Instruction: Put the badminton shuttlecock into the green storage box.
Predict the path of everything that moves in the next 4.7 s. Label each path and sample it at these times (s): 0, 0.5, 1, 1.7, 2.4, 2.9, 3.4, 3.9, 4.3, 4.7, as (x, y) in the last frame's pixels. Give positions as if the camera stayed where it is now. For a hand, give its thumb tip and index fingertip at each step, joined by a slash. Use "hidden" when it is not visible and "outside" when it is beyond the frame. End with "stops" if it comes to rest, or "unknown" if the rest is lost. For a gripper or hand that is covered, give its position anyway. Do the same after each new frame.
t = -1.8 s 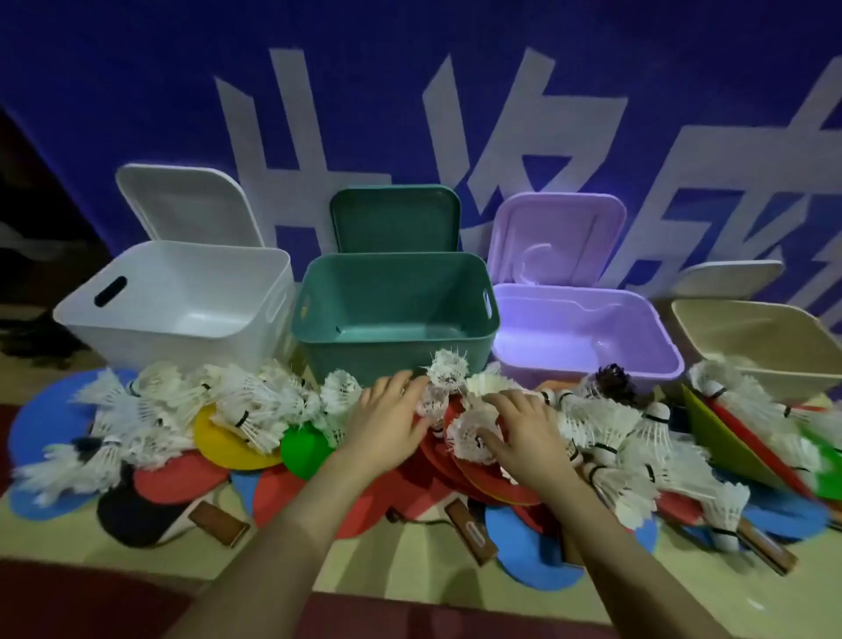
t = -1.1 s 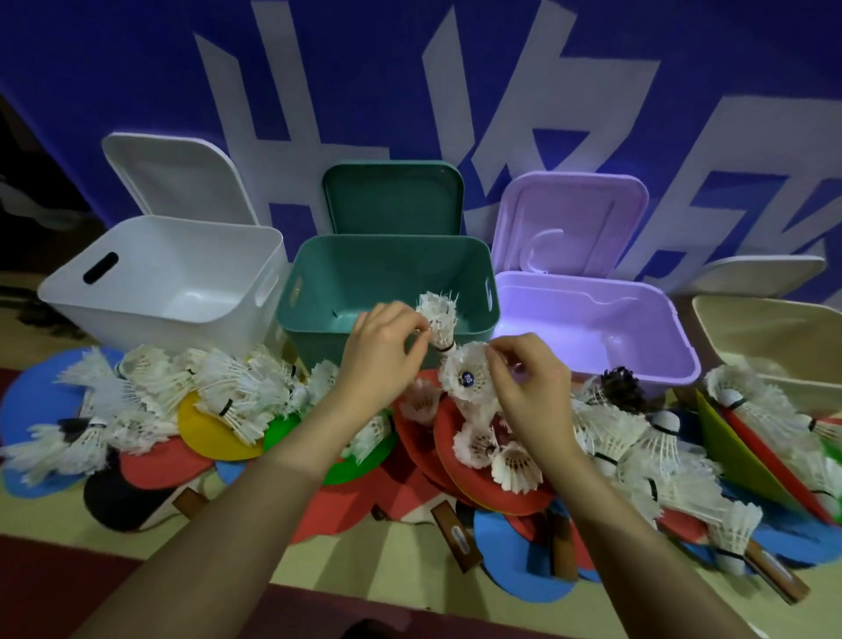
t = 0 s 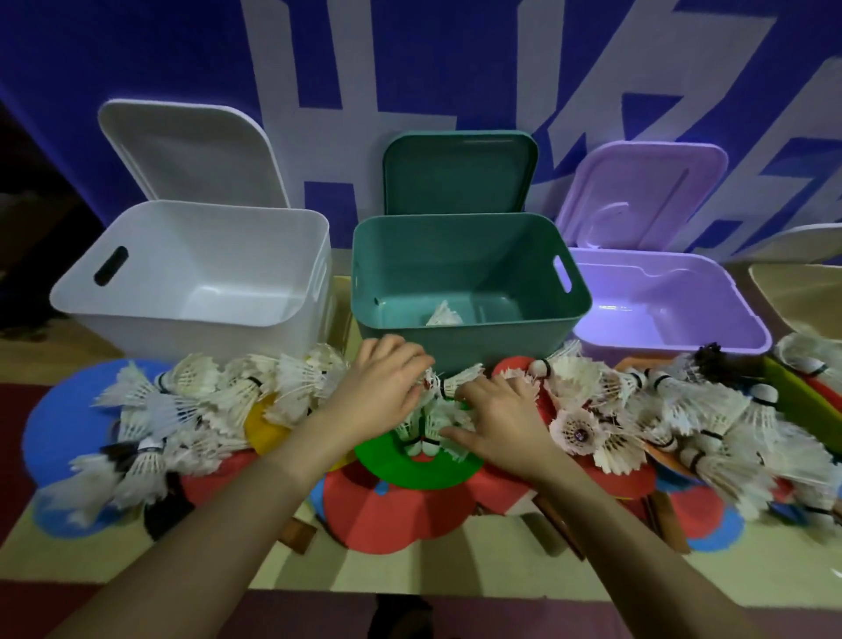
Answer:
white shuttlecock: hidden (413, 386) (422, 298) hidden hidden hidden hidden hidden hidden hidden
white shuttlecock: (454, 432) (471, 422) (473, 299) hidden hidden hidden hidden hidden hidden hidden
white shuttlecock: hidden hidden hidden (367, 392) (341, 373) (345, 270) (423, 239) hidden hidden hidden
white shuttlecock: hidden hidden hidden hidden (383, 401) (385, 336) (473, 239) hidden hidden hidden
white shuttlecock: (518, 386) (518, 386) (518, 386) (518, 386) (518, 386) (518, 386) (518, 386) (518, 386) (526, 390) (526, 358)
white shuttlecock: hidden hidden hidden hidden (566, 380) (566, 380) (566, 380) (566, 380) (578, 388) (618, 351)
left hand: (419, 384)/(424, 364) (405, 388)/(408, 377) (418, 268)/(414, 267) (405, 270)/(403, 248) (349, 385)/(340, 395) (346, 279)/(345, 278) (428, 222)/(426, 215) (526, 295)/(517, 283) (551, 394)/(533, 371) (543, 378)/(533, 379)
right hand: (439, 428)/(457, 403) (487, 392)/(486, 399) (503, 266)/(497, 269) (460, 297)/(460, 288) (369, 406)/(370, 383) (386, 349)/(399, 328) (469, 253)/(486, 231) (563, 336)/(566, 321) (581, 391)/(580, 394) (614, 358)/(610, 360)

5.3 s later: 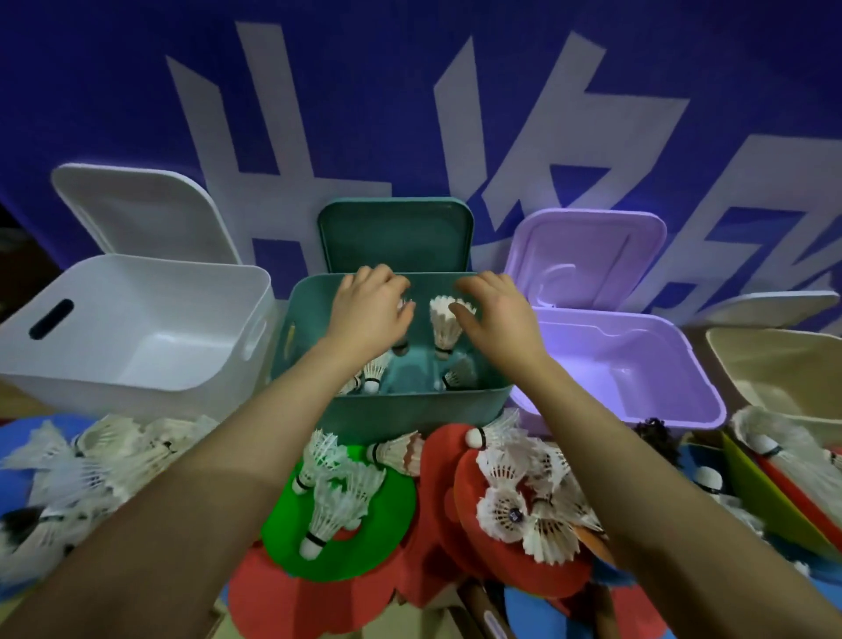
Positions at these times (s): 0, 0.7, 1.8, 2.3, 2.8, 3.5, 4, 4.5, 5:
white shuttlecock: (505, 464) (514, 462) (506, 388) (406, 331) hidden hidden hidden hidden hidden
white shuttlecock: (545, 464) (556, 464) (566, 413) (450, 341) hidden hidden hidden hidden hidden
white shuttlecock: (503, 514) (503, 514) (504, 429) hidden hidden hidden hidden hidden hidden
white shuttlecock: hidden hidden hidden hidden (590, 505) (613, 518) (605, 452) (418, 298) hidden
white shuttlecock: hidden hidden hidden hidden (628, 503) (665, 488) (668, 449) (469, 317) hidden
left hand: (411, 295)/(404, 279) (509, 436)/(503, 419) (508, 396)/(491, 391) (410, 289)/(404, 264) (535, 366)/(529, 348) (607, 517)/(583, 496) (581, 435)/(560, 436) (415, 287)/(410, 280) (471, 325)/(471, 298)
right hand: (458, 306)/(460, 293) (534, 458)/(549, 437) (583, 386)/(567, 383) (480, 293)/(479, 277) (594, 388)/(590, 377) (667, 460)/(651, 455) (666, 413)/(656, 397) (481, 285)/(473, 272) (532, 334)/(524, 322)

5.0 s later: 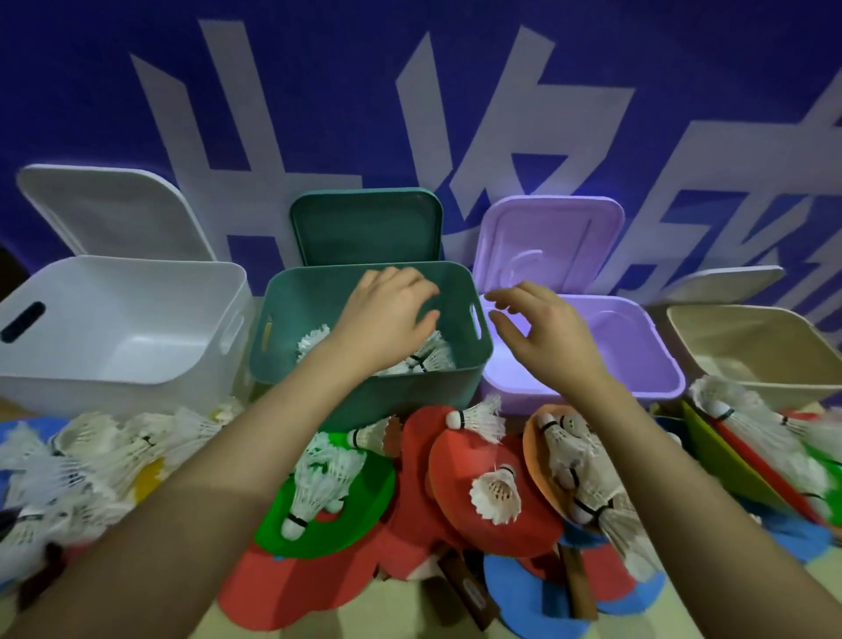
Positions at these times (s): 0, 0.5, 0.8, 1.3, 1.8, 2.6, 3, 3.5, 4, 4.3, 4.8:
white shuttlecock: (496, 494) (496, 494) (519, 502) (516, 390) (377, 336) hidden hidden hidden hidden hidden hidden
white shuttlecock: hidden (607, 471) (592, 471) (541, 359) (433, 325) hidden hidden hidden hidden hidden hidden
white shuttlecock: hidden hidden hidden hidden hidden (604, 425) (606, 429) (594, 405) (415, 299) (351, 340) hidden
black shuttlecock: (621, 404) (621, 404) (621, 404) (621, 404) (621, 404) (621, 404) (617, 395) (628, 372) (457, 304) (414, 341) (422, 351)
left hand: (438, 304)/(438, 280) (519, 465)/(518, 432) (508, 473)/(504, 461) (489, 354)/(480, 356) (367, 299)/(358, 289) (600, 395)/(585, 372) (606, 427)/(594, 387) (571, 386)/(576, 374) (390, 279)/(394, 270) (345, 298)/(342, 281) (304, 372)/(304, 356)
right hand: (495, 310)/(488, 299) (593, 465)/(587, 439) (593, 457)/(583, 450) (547, 353)/(533, 347) (437, 311)/(429, 301) (632, 413)/(627, 386) (644, 404)/(640, 397) (666, 388)/(660, 371) (479, 290)/(471, 283) (416, 309)/(418, 300) (354, 390)/(355, 385)

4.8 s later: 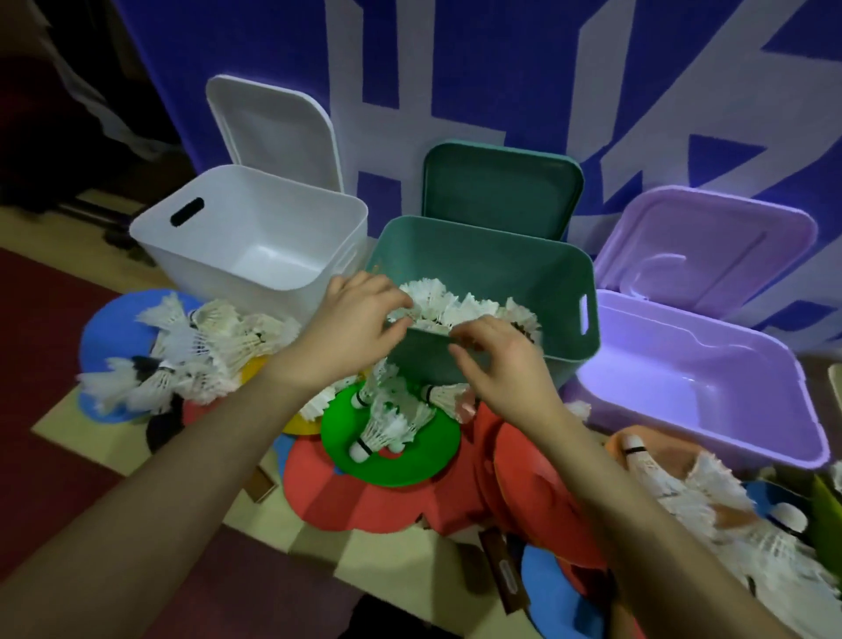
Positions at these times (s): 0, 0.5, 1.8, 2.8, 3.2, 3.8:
white shuttlecock: (378, 382) (387, 389) (422, 268) hidden hidden hidden
white shuttlecock: (412, 419) (408, 415) (474, 271) hidden hidden hidden
white shuttlecock: hidden (295, 346) hidden (287, 342) (307, 349) (400, 266)
white shuttlecock: (309, 394) (309, 394) (309, 394) (294, 383) (305, 377) (451, 278)
left hand: (408, 314)/(411, 300) (366, 386)/(387, 358) (420, 235)/(424, 234) (271, 348)/(298, 314) (282, 348)/(298, 331) (392, 251)/(397, 234)
right hand: (452, 345)/(451, 341) (388, 411)/(385, 399) (472, 257)/(469, 254) (271, 401)/(306, 370) (288, 378)/(305, 368) (438, 283)/(454, 268)

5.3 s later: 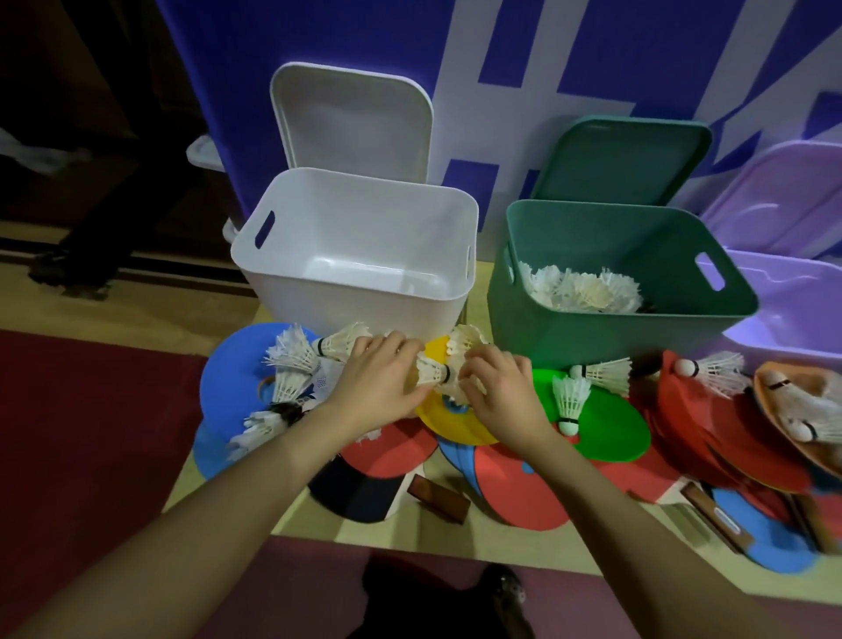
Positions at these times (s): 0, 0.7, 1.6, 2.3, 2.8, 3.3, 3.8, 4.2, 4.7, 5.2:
white shuttlecock: (428, 372) (599, 233) (627, 267) stops
white shuttlecock: (464, 356) (668, 253) hidden hidden hidden hidden hidden hidden hidden hidden
white shuttlecock: (570, 403) (570, 403) (570, 403) (565, 394) (630, 313) (596, 257) hidden hidden hidden hidden
white shuttlecock: (603, 375) (603, 375) (603, 375) (607, 364) (659, 275) (646, 266) hidden hidden hidden hidden
white shuttlecock: hidden hidden hidden hidden hidden hidden (519, 336) (486, 346) (482, 351) (523, 306)
white shuttlecock: hidden hidden hidden hidden hidden hidden (540, 365) (495, 378) (537, 354) (563, 327)
left hand: (434, 387)/(420, 352) (639, 226)/(622, 195) (635, 314)/(613, 308) (578, 375)/(578, 370) (657, 266)/(660, 259) (607, 235)/(601, 223) (574, 259)/(559, 247) (479, 353)/(479, 332) (491, 355)/(481, 345) (518, 315)/(505, 320)
right hand: (464, 378)/(463, 381) (687, 256)/(690, 254) (659, 334)/(653, 331) (633, 371)/(623, 366) (707, 272)/(690, 273) (662, 257)/(653, 252) (624, 261)/(610, 260) (490, 391)/(494, 371) (539, 369)/(538, 373) (576, 325)/(573, 316)

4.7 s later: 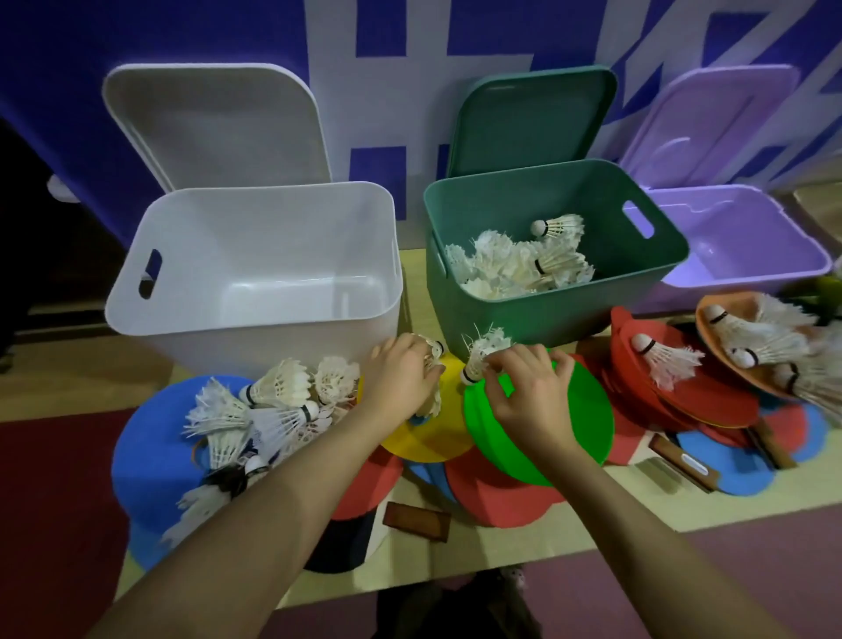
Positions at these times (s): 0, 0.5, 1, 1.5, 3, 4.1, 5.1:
white shuttlecock: (429, 358) (456, 313) (583, 219) hidden hidden hidden hidden
white shuttlecock: (484, 354) (502, 329) (628, 221) hidden hidden hidden hidden
white shuttlecock: (666, 360) (666, 360) (666, 360) (666, 360) (712, 345) (596, 252) hidden
white shuttlecock: (732, 327) (732, 327) (732, 327) (732, 327) (744, 315) (614, 221) hidden
left hand: (440, 359)/(428, 349) (454, 321)/(442, 327) (573, 227)/(565, 225) (589, 241)/(576, 217) (713, 324)/(687, 339) (608, 203)/(590, 184) outside/(839, 337)
right hand: (489, 369)/(490, 372) (516, 322)/(512, 312) (638, 216)/(631, 210) (632, 245)/(626, 234) (764, 308)/(747, 293) (647, 229)/(639, 210) outside

